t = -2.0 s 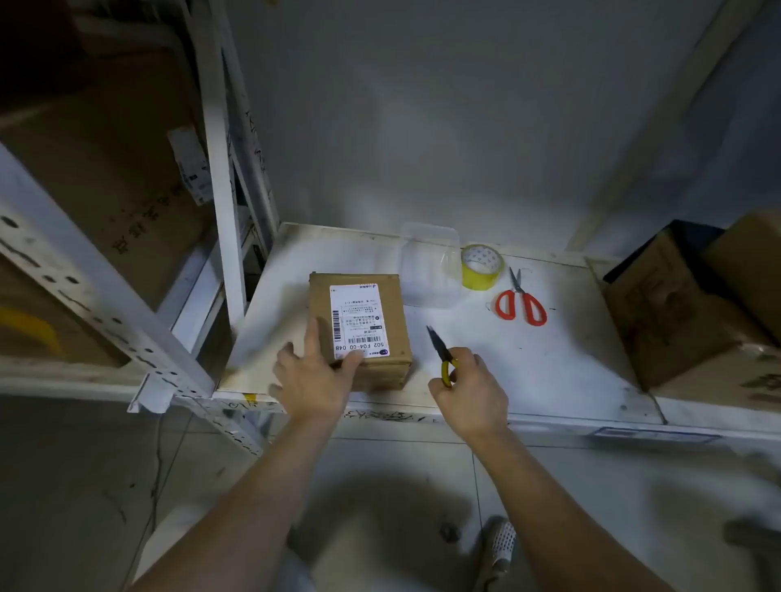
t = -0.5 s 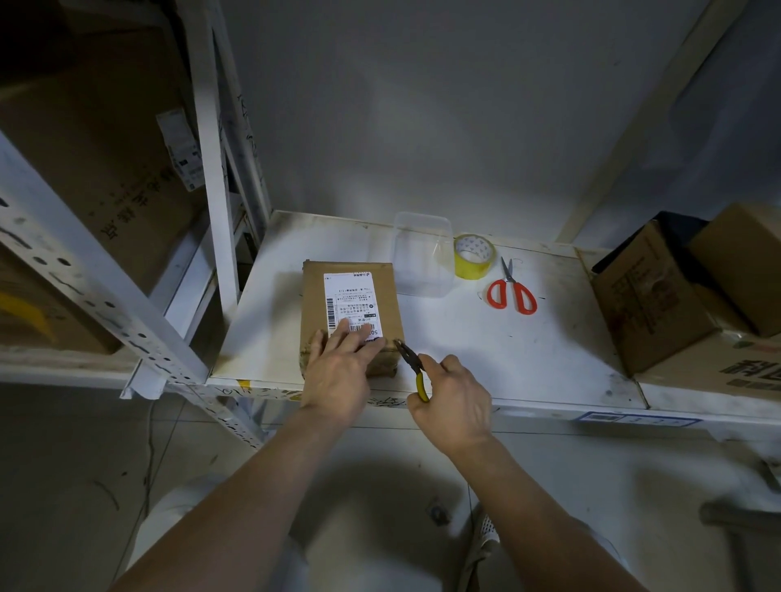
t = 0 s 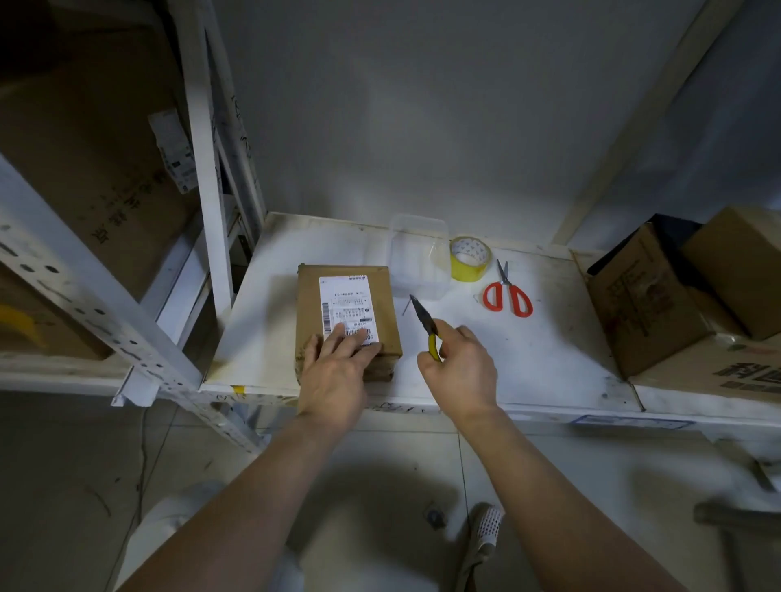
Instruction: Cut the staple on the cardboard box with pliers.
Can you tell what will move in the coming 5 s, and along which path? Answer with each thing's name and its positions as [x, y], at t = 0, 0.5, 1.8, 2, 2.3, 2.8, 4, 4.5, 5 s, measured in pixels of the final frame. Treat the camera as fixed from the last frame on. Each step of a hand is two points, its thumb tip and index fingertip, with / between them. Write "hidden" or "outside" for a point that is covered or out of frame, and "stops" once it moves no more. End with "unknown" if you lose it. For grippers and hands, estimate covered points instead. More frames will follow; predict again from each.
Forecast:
small cardboard box with a shipping label: [348, 319] [346, 317] [322, 321] [321, 321] [322, 321] [321, 322] [332, 320] [335, 321] [313, 332]
yellow-handled pliers: [431, 328] [445, 281] [416, 342] [410, 341] [407, 341] [405, 342] [434, 284] [416, 281] [384, 330]
thin metal staple: [406, 305] [427, 265] hidden hidden hidden hidden hidden hidden hidden
left hand: [356, 369]/[379, 330] [388, 345]/[375, 335] [353, 350]/[375, 319] [350, 351]/[375, 319] [349, 353]/[375, 319] [349, 353]/[374, 319] [343, 357]/[381, 326] [338, 359]/[382, 333] [383, 367]/[358, 326]
right hand: [423, 344]/[432, 314] [440, 290]/[446, 275] [411, 355]/[410, 324] [406, 353]/[404, 322] [401, 352]/[406, 321] [402, 352]/[405, 324] [430, 293]/[435, 270] [408, 289]/[411, 293] [379, 345]/[381, 346]

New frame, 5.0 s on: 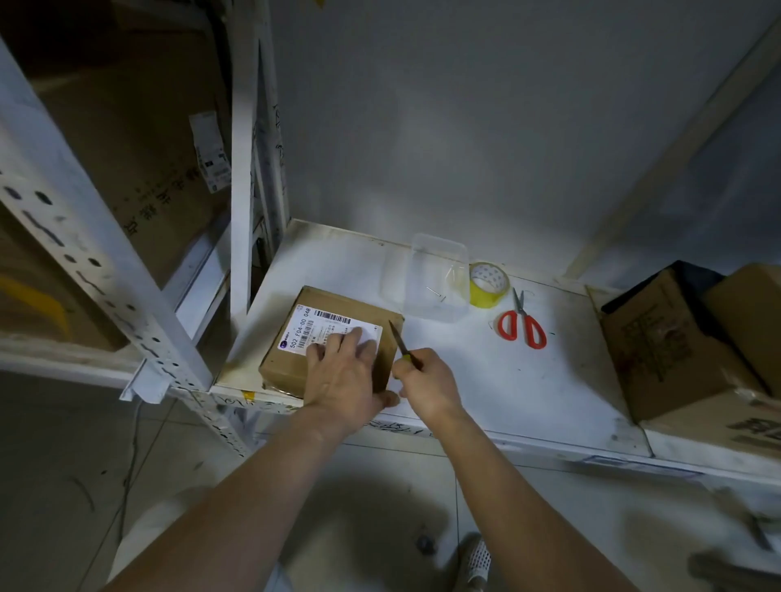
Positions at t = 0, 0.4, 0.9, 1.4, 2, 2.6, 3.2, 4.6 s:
yellow-handled pliers: [404, 349] [437, 361] [430, 360] [434, 349] [455, 299] [422, 305] [414, 348] [456, 297]
left hand: [400, 388]/[377, 342] [383, 393]/[397, 352] [390, 380]/[396, 353] [389, 378]/[397, 355] [394, 388]/[394, 355] [384, 387]/[387, 339] [383, 367]/[372, 337] [363, 321]/[344, 282]
right hand: [398, 364]/[399, 365] [430, 371]/[439, 345] [423, 366]/[434, 343] [427, 354]/[437, 335] [449, 306]/[456, 295] [415, 314]/[417, 320] [403, 359]/[416, 351] [451, 303]/[454, 301]

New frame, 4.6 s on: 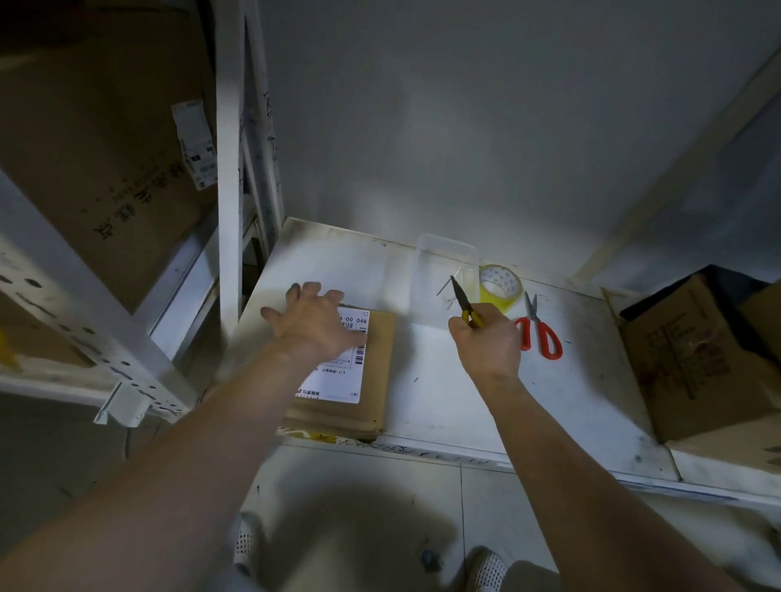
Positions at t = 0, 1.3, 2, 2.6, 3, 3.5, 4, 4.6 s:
small cardboard box with a shipping label: [339, 372] [367, 356] [364, 348] [367, 366] stops
yellow-handled pliers: [466, 308] [439, 375] [457, 373] [462, 390] [465, 416] [467, 419] [473, 407] [493, 321]
thin metal staple: hidden hidden hidden hidden hidden hidden [440, 380] [466, 297]
left hand: [363, 335]/[342, 290] [344, 372]/[312, 344] [330, 438]/[340, 365] [361, 419]/[369, 377] [384, 441]/[402, 397] [402, 426]/[419, 377] [387, 422]/[413, 397] [385, 420]/[412, 408]
right hand: [461, 315]/[464, 312] [416, 391]/[420, 388] [438, 359]/[432, 369] [444, 395]/[444, 394] [459, 430]/[462, 404] [458, 430]/[467, 395] [466, 421]/[467, 404] [487, 333]/[486, 327]

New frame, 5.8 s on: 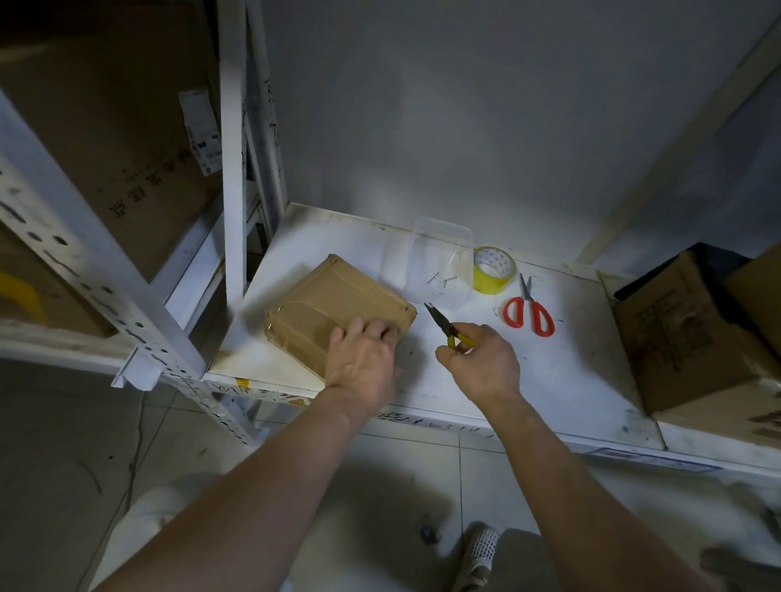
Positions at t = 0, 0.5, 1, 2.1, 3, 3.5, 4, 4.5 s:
small cardboard box with a shipping label: [338, 315] [340, 307] [342, 305] [344, 316] [386, 344] [385, 342] [384, 340] [381, 336]
yellow-handled pliers: [451, 333] [433, 344] [429, 322] [426, 287] [358, 334] [349, 330] stops
left hand: [398, 358]/[396, 324] [368, 352]/[396, 317] [371, 348]/[395, 319] [296, 292]/[253, 276] [343, 331]/[322, 303] [340, 333]/[326, 305] [342, 336]/[325, 311] [342, 340]/[324, 317]
right hand: [443, 341]/[449, 324] [428, 357]/[434, 330] [422, 334]/[429, 306] [417, 300]/[422, 282] [348, 341]/[354, 318] [338, 339]/[345, 325] [335, 333]/[349, 333] [335, 335]/[348, 323]

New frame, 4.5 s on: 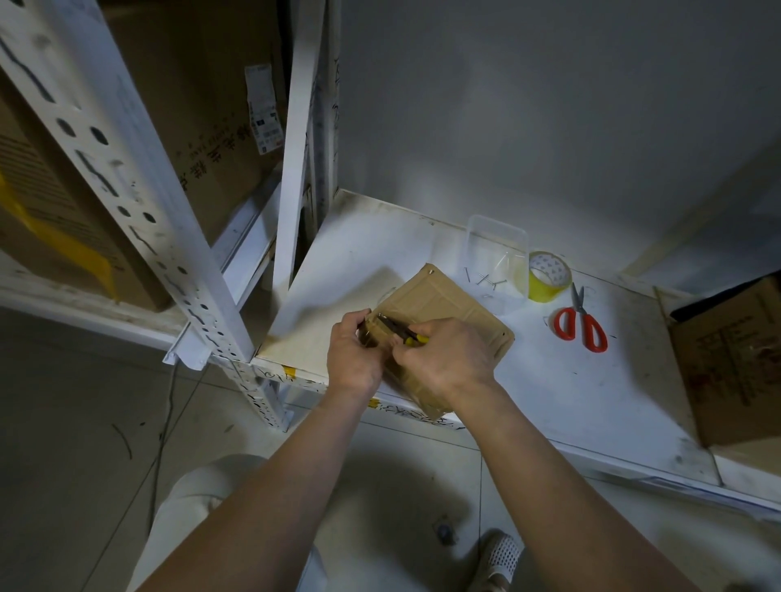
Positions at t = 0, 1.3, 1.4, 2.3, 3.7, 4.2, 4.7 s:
small cardboard box with a shipping label: [436, 338] [439, 338] [440, 336] [406, 349] [390, 318] [398, 324] [400, 318]
yellow-handled pliers: [409, 336] [511, 276] [521, 275] [467, 332] [488, 327] [515, 295] [534, 284]
left hand: [395, 338]/[377, 312] [408, 328]/[379, 308] [407, 327]/[380, 307] [396, 320]/[371, 295] [427, 352]/[448, 321] [425, 362]/[453, 332] [422, 364]/[450, 327]
right hand: [395, 335]/[406, 322] [501, 285]/[510, 269] [513, 281]/[522, 273] [454, 326]/[457, 326] [484, 341]/[487, 313] [510, 304]/[513, 279] [524, 283]/[530, 282]

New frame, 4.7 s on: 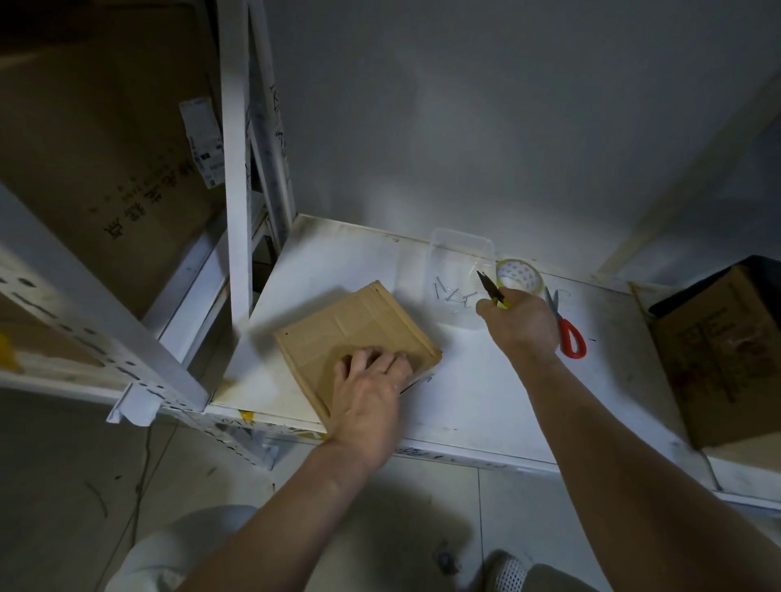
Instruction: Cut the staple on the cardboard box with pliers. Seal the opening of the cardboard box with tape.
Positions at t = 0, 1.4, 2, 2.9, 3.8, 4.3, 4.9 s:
small cardboard box with a shipping label: [356, 349] [357, 359] [384, 366] stops
yellow-handled pliers: [498, 297] [507, 352] stops
roll of yellow tape: [519, 280] [519, 280] [519, 280] [515, 284] [472, 345] [431, 426] [432, 465]
left hand: [384, 396]/[411, 352] [302, 344]/[294, 339] [346, 373]/[317, 361] [471, 289]/[477, 294] [394, 369]/[398, 351] [361, 391]/[390, 401] [379, 435]/[400, 420]
right hand: [486, 298]/[494, 295] [434, 347]/[431, 351] [440, 359]/[438, 348] [528, 303]/[521, 289] [507, 361]/[506, 353] [476, 432]/[459, 433] [467, 426]/[433, 442]

